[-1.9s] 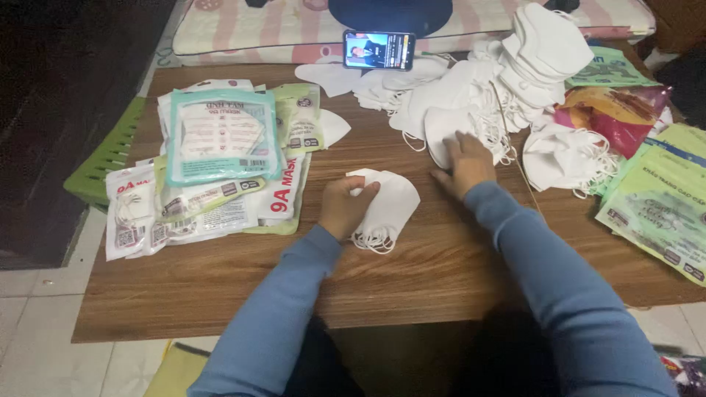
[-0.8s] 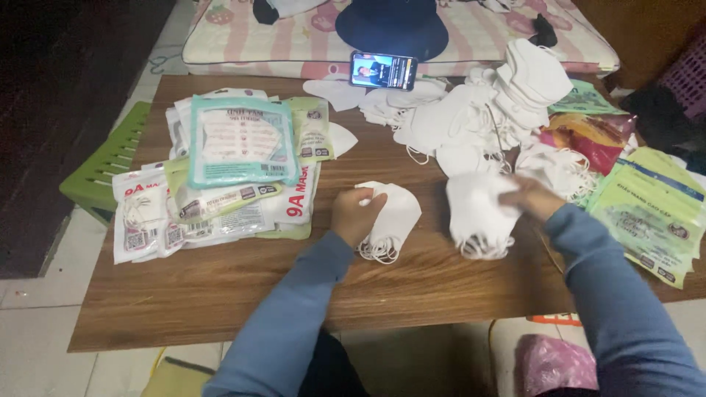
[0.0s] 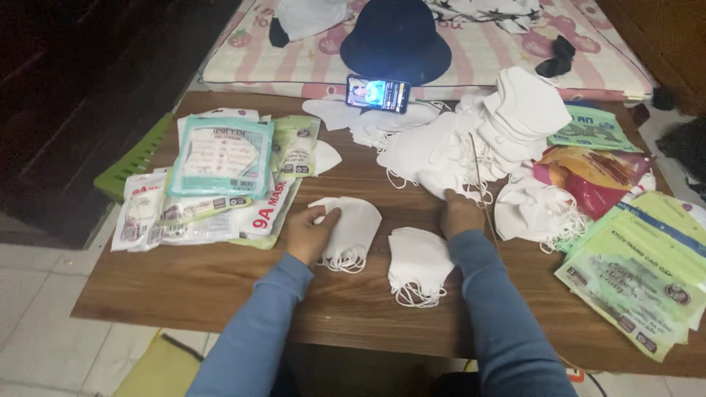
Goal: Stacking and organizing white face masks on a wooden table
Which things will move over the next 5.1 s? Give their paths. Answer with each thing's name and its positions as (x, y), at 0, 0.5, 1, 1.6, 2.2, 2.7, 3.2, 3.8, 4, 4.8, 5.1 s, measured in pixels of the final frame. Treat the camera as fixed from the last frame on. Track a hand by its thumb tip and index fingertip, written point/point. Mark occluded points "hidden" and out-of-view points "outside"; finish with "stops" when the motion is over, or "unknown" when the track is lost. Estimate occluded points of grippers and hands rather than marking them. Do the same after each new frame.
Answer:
stack of white face masks: (351, 229) (340, 213) (356, 216) (365, 233) (368, 237) (367, 235) (363, 236) (365, 240) (371, 243) (291, 189) (287, 192)
small stack of white face masks: (419, 261) (419, 261) (415, 237) (436, 208) (400, 183) stops
thin bunch of white face masks: (443, 180) (434, 222) (416, 231) (449, 209) (450, 219) (450, 219) hidden hidden hidden hidden hidden
white face mask: hidden hidden hidden hidden (450, 219) (450, 219) (446, 214) (390, 243) (388, 246) hidden hidden
white face mask: (325, 158) (325, 158) (325, 158) (325, 158) (325, 158) (325, 158) (325, 158) (325, 158) (325, 158) (337, 142) (371, 146)
left hand: (335, 210)/(334, 209) (318, 196)/(318, 194) (337, 195)/(336, 200) (345, 215)/(345, 216) (347, 220)/(346, 222) (345, 220)/(344, 220) (346, 219)/(345, 224) (358, 224)/(358, 226) (367, 228)/(365, 227) (263, 195)/(263, 194) (260, 196)/(257, 191)
right hand: (448, 209)/(448, 196) (459, 212)/(455, 190) (411, 241)/(426, 212) (454, 210)/(459, 191) (460, 216)/(464, 200) (458, 216)/(461, 205) (459, 206)/(464, 189) (397, 232)/(399, 221) (395, 234)/(397, 221) (346, 160)/(354, 148) (390, 167)/(400, 157)

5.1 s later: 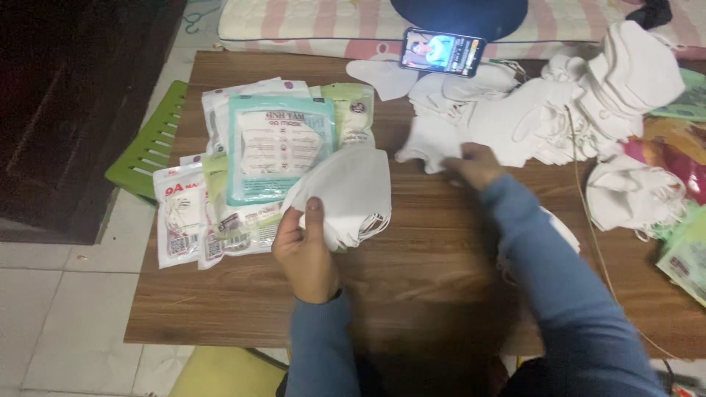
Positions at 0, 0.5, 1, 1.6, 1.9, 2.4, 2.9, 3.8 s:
stack of white face masks: (344, 196) (363, 214) (403, 232) (415, 242) (425, 246) (419, 238) (421, 245) (425, 252)
white face mask: (431, 143) (466, 206) (431, 240) (422, 245) (433, 251) hidden hidden hidden
white face mask: hidden hidden hidden hidden hidden (493, 220) (493, 220) (436, 256)
left hand: (316, 199)/(312, 192) (340, 210)/(337, 205) (384, 217)/(384, 214) (396, 226)/(390, 209) (419, 245)/(418, 224) (407, 234)/(410, 219) (416, 238)/(417, 228) (426, 241)/(425, 237)
right hand: (442, 162)/(453, 151) (481, 220)/(483, 210) (447, 250)/(446, 235) (435, 246)/(443, 202) (434, 243)/(436, 220) (496, 222)/(517, 196) (498, 223)/(508, 213) (437, 251)/(442, 228)

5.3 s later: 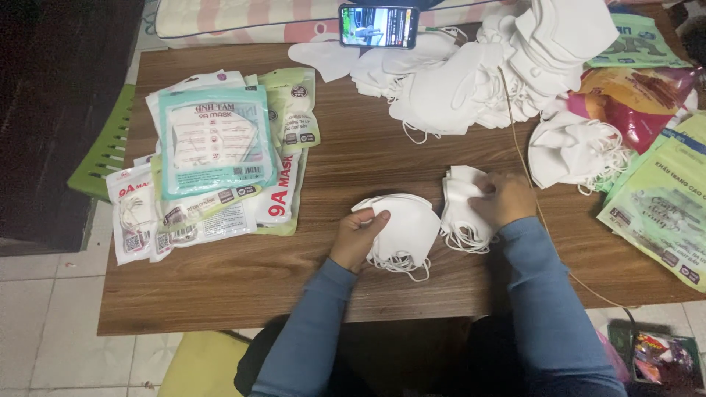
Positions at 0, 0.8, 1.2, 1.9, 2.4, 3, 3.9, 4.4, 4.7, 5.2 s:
white face mask: (469, 200) (424, 231) (419, 235) hidden hidden hidden hidden hidden hidden hidden
white face mask: hidden hidden hidden (470, 199) (470, 199) (470, 196) (427, 230) (423, 234) hidden hidden
left hand: (386, 214)/(384, 213) (397, 213)/(398, 214) (402, 218)/(403, 218) (392, 215)/(395, 216) (394, 216)/(397, 215) (395, 216)/(398, 217) (395, 211)/(395, 212) (400, 214)/(399, 215) (394, 212)/(396, 211) (394, 211)/(396, 211)
right hand: (472, 199)/(481, 187) (426, 219)/(427, 211) (418, 224)/(420, 219) (474, 199)/(486, 177) (475, 199)/(486, 184) (470, 198)/(486, 167) (429, 210)/(431, 203) (419, 215)/(421, 208) (437, 199)/(440, 186) (469, 199)/(488, 176)

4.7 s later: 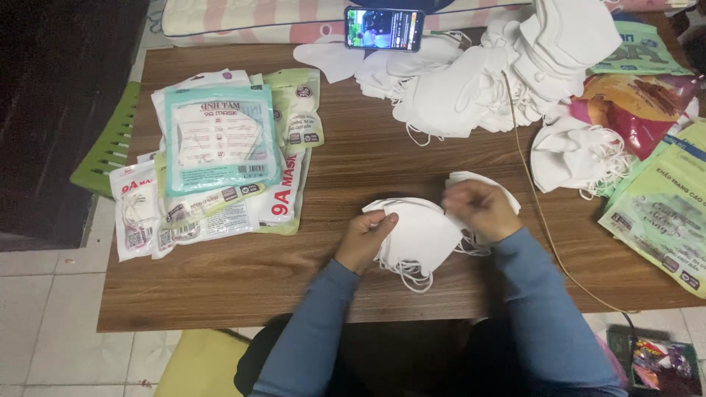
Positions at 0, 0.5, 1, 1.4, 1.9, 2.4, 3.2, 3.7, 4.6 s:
left hand: (397, 217)/(398, 216) (396, 216)/(398, 216) (399, 216)/(399, 217) (400, 216)/(400, 216) (398, 217)/(399, 219) (399, 218)/(399, 219) (386, 212)/(382, 212) (384, 206)/(391, 207) (385, 207)/(391, 208)
right hand: (440, 204)/(443, 191) (471, 205)/(491, 182) (478, 204)/(488, 187) (477, 206)/(489, 191) (478, 206)/(484, 191) (477, 208)/(482, 195) (481, 198)/(487, 187) (487, 191)/(493, 186) (476, 191)/(487, 176)

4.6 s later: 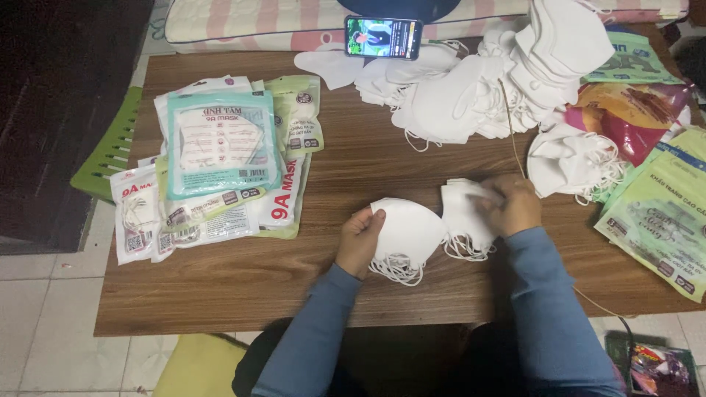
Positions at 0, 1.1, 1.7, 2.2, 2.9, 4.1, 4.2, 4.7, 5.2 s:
white face mask: (469, 211) (449, 226) (420, 235) (414, 233) hidden hidden hidden hidden hidden
white face mask: hidden hidden hidden (474, 206) (474, 206) (425, 227) (418, 229) (407, 231) hidden
right hand: (473, 196)/(484, 181) (454, 216)/(459, 190) (422, 233)/(426, 210) (418, 232)/(421, 204) (473, 205)/(483, 189) (429, 218)/(432, 213) (425, 220)/(429, 215) (427, 220)/(430, 208) (475, 212)/(485, 192)

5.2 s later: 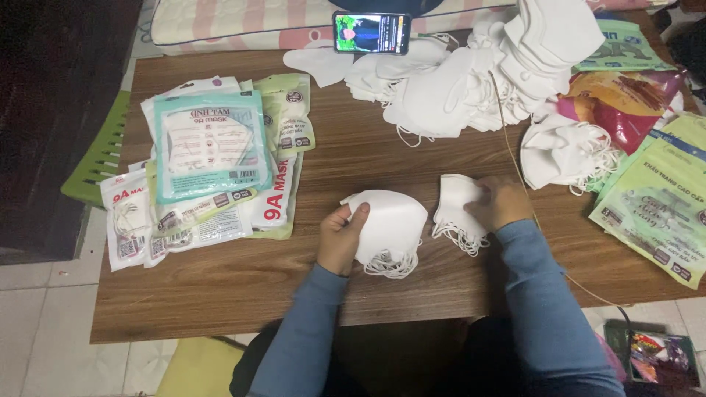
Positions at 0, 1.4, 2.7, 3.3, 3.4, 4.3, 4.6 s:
white face mask: (461, 204) (417, 229) hidden hidden hidden hidden hidden
white face mask: hidden hidden (460, 203) (468, 192) (463, 190) (399, 230) hidden
left hand: (369, 204)/(371, 203) (376, 207)/(382, 209) (370, 204)/(375, 206) (370, 208)/(366, 194) (367, 208)/(351, 178) (376, 207)/(380, 205) (375, 206)/(378, 208)
right hand: (470, 206)/(479, 185) (421, 213)/(423, 205) (474, 203)/(482, 186) (479, 189)/(488, 173) (475, 188)/(483, 169) (454, 197)/(465, 182) (474, 202)/(481, 184)

